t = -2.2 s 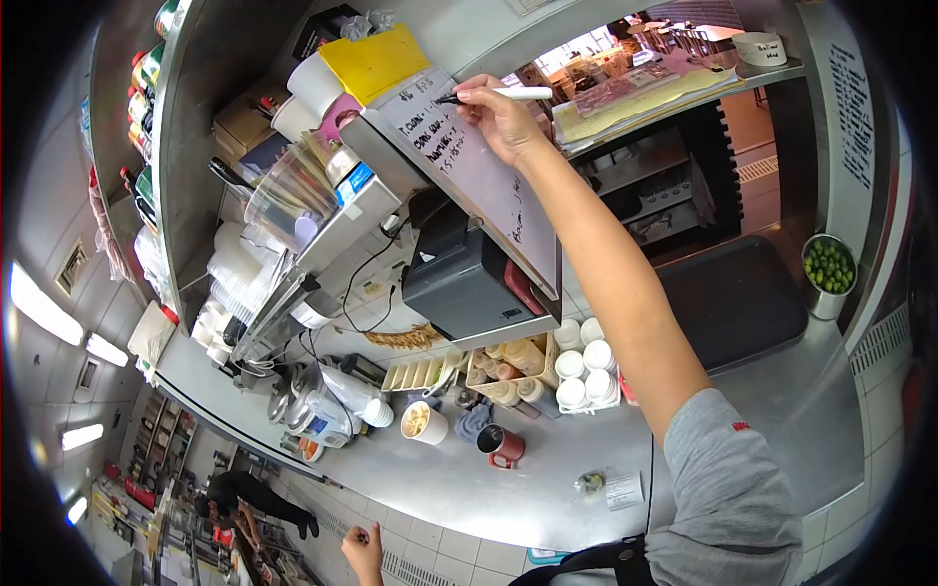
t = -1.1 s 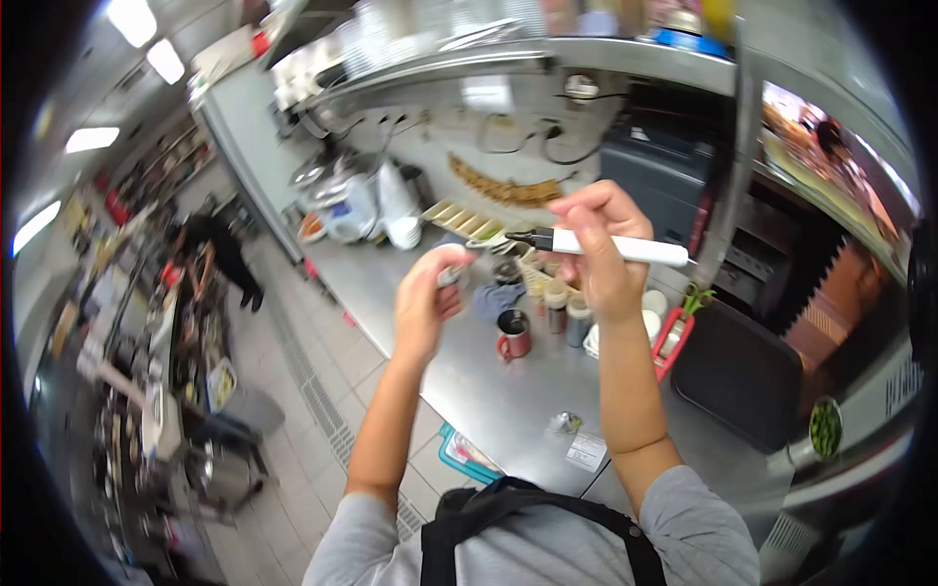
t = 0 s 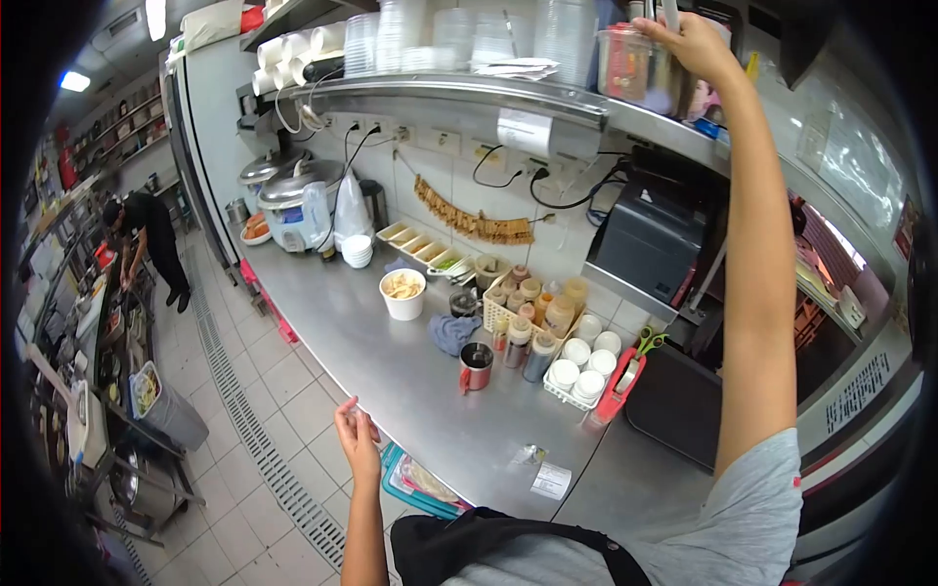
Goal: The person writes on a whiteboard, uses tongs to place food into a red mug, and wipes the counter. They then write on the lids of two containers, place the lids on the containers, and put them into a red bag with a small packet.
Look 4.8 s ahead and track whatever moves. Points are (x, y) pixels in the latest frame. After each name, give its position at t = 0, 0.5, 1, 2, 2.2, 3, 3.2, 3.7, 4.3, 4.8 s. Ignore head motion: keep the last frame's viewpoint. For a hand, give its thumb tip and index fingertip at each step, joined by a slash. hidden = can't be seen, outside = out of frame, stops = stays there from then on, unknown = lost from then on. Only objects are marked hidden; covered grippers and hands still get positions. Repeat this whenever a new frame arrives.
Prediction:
white marker: (670, 15) (680, 5) (686, 33) (686, 33) (686, 33) (686, 33) (686, 33) (686, 33) (686, 33) hidden
white paper bowl of pale fried food: (403, 293) (403, 293) (403, 293) (403, 293) (403, 293) (402, 291) (392, 311) (415, 390) (426, 394) (426, 394)
left hand: (360, 408)/(355, 395) (357, 453)/(359, 447) (359, 469)/(362, 464) (399, 479)/(401, 473) (408, 452)/(409, 445) (394, 293)/(386, 298) (381, 312)/(374, 314) (361, 145)/(364, 142) (510, 14)/(509, 10) outside
right hand: (642, 19)/(660, 31) (660, 7)/(685, 35) (822, 55)/(809, 33) (677, 573)/(682, 560) (488, 392)/(492, 373) (459, 357)/(493, 359) (446, 380)/(478, 380) (436, 392)/(440, 399) (456, 468)/(469, 467) (464, 462)/(479, 456)

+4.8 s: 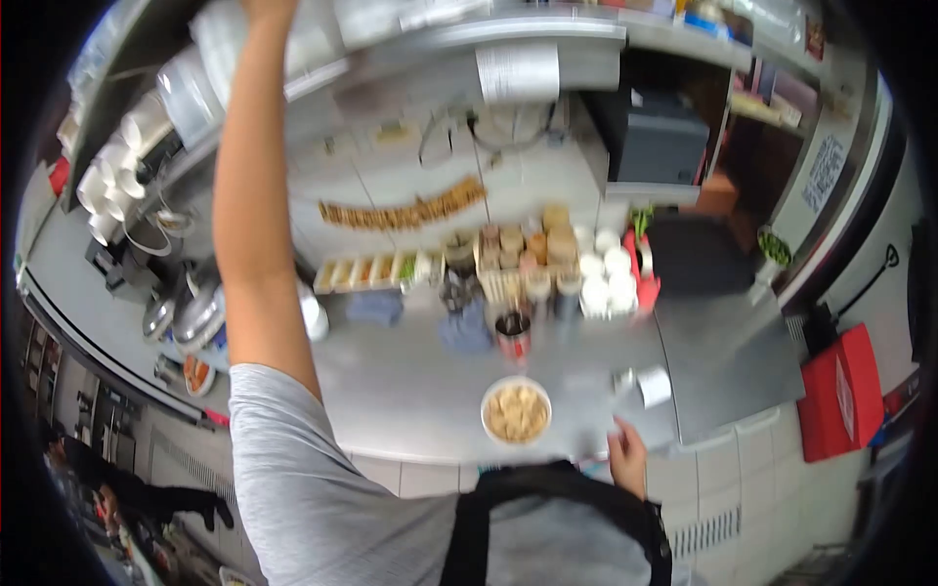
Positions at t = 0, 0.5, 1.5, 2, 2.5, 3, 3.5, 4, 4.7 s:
clear plastic lid: hidden (569, 397) (508, 405) (506, 389) stops
strip of clear tape: hidden hidden hidden hidden hidden hidden (675, 322) (679, 312) (498, 393)
left hand: outside (510, 407)/(516, 392) (498, 395)/(489, 375) (519, 402)/(496, 375) (540, 374)/(543, 349) (641, 270)/(654, 294) (660, 279)/(653, 295) (652, 277)/(642, 279) (449, 424)/(454, 423)
right hand: (610, 433)/(615, 418) (594, 388)/(588, 379) (515, 404)/(526, 374) (556, 403)/(566, 381) (628, 357)/(642, 338) (650, 267)/(647, 277) (690, 363)/(687, 369) (714, 348)/(712, 353) (537, 360)/(539, 365)

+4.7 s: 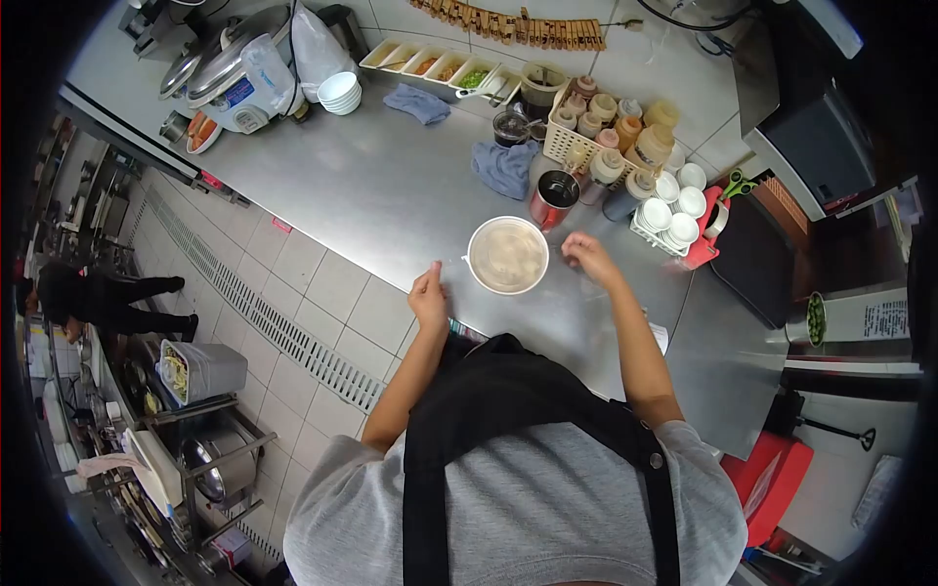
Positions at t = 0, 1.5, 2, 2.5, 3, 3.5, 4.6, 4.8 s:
left hand: (437, 260)/(442, 261) (715, 201)/(728, 156) (797, 166)/(776, 99) (803, 267)/(792, 201) (714, 489)/(731, 477) (607, 555)/(624, 557) (640, 536)/(647, 515) (680, 499)/(685, 483)
right hand: (565, 243)/(564, 249) (817, 296)/(837, 276) (873, 217)/(889, 213) (845, 284)/(855, 277) (667, 572)/(676, 581) outside (683, 549)/(697, 547) (724, 504)/(736, 499)

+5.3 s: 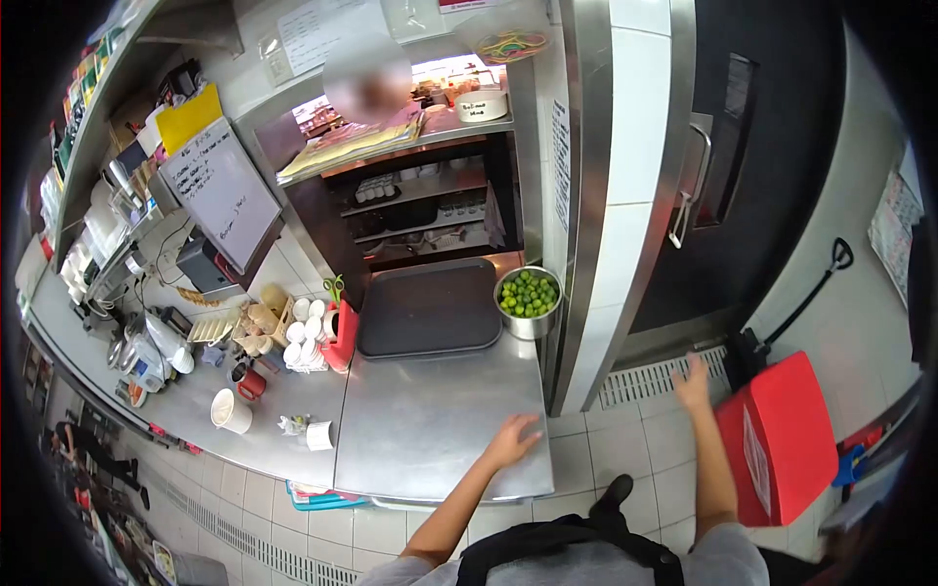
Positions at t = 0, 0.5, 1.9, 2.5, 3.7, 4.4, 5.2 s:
black door with metal handle: (747, 183) (746, 164) (675, 97) (673, 95) (692, 127) hidden hidden
left hand: (539, 430)/(535, 412) (616, 216)/(568, 215) (560, 305)/(533, 313) (571, 309)/(546, 319) (553, 273)/(532, 277) unknown
right hand: (674, 370)/(689, 350) (691, 152)/(709, 143) (643, 126)/(643, 121) stops

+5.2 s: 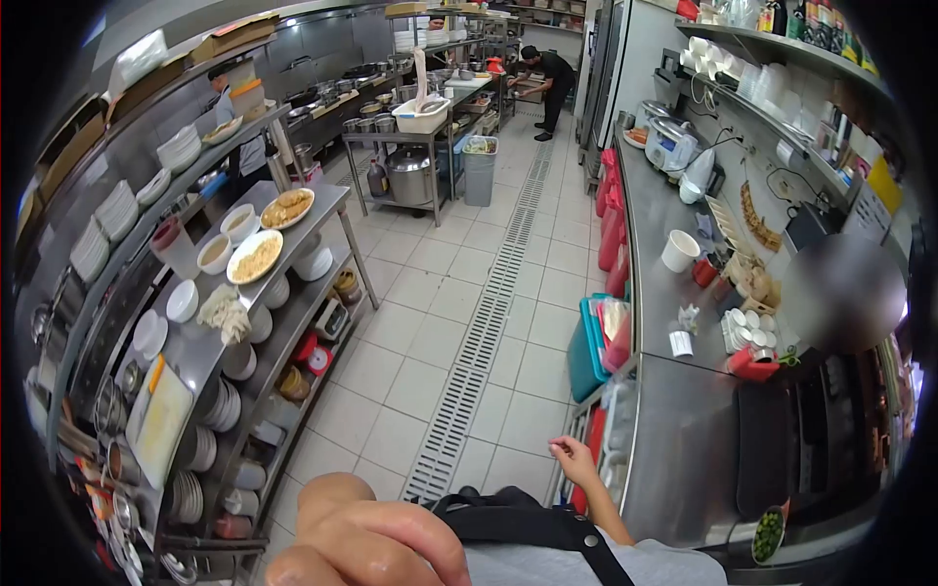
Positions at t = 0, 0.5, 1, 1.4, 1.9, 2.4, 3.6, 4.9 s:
strip of clear tape: hidden hidden (626, 231) (686, 242) hidden hidden hidden hidden
black marker: hidden hidden hidden hidden hidden hidden (692, 219) (689, 241)
black marker cap: hidden hidden hidden hidden hidden hidden (660, 208) (672, 233)
right hand: (554, 444)/(553, 440) (530, 335)/(532, 335) (625, 273)/(632, 272) (675, 245)/(689, 242) (767, 148)/(769, 150) (818, 80)/(827, 85) (690, 211)/(692, 214) (684, 234)/(685, 236)

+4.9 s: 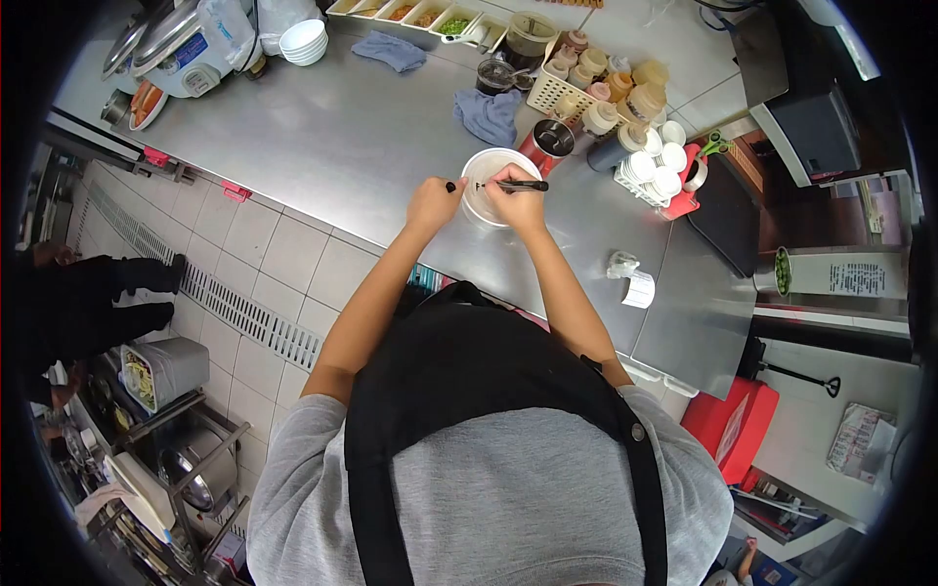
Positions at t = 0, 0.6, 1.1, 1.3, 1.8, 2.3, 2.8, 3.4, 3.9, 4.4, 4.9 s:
white paper bowl of pale fried food: (498, 188) (498, 188) (498, 188) (498, 188) (498, 188) (498, 188) (498, 188) (555, 215) (644, 233) stops
clear plastic lid: (498, 186) (498, 186) (498, 186) (498, 186) (498, 186) (498, 186) (498, 186) (556, 215) (655, 232) stops
black marker: (517, 185) (532, 189) (536, 193) (538, 191) (548, 192) (528, 190) (499, 239) (595, 233) (680, 263) (607, 226) (498, 138)
black marker cap: (450, 186) (450, 187) (451, 186) (451, 186) (451, 187) (465, 189) (459, 224) hidden hidden hidden hidden
white paper bowl of meat and greens: hidden hidden hidden hidden hidden hidden (73, 181) (73, 181) (73, 181) (73, 181) (428, 165)
left hand: (466, 177)/(451, 196) (465, 177)/(452, 196) (465, 177)/(452, 196) (465, 177)/(453, 195) (465, 177)/(453, 195) (473, 184)/(471, 172) (459, 226)/(466, 201) (504, 212)/(501, 196) (453, 222)/(445, 202) (413, 152)/(402, 154) (397, 164)/(396, 156)
right hand: (488, 178)/(495, 180) (501, 182)/(508, 183) (507, 183)/(515, 186) (509, 183)/(516, 186) (515, 184)/(522, 186) (485, 181)/(499, 182) (473, 218)/(487, 221) (585, 233)/(592, 234) (665, 255)/(663, 270) (599, 218)/(599, 229) (490, 139)/(500, 145)

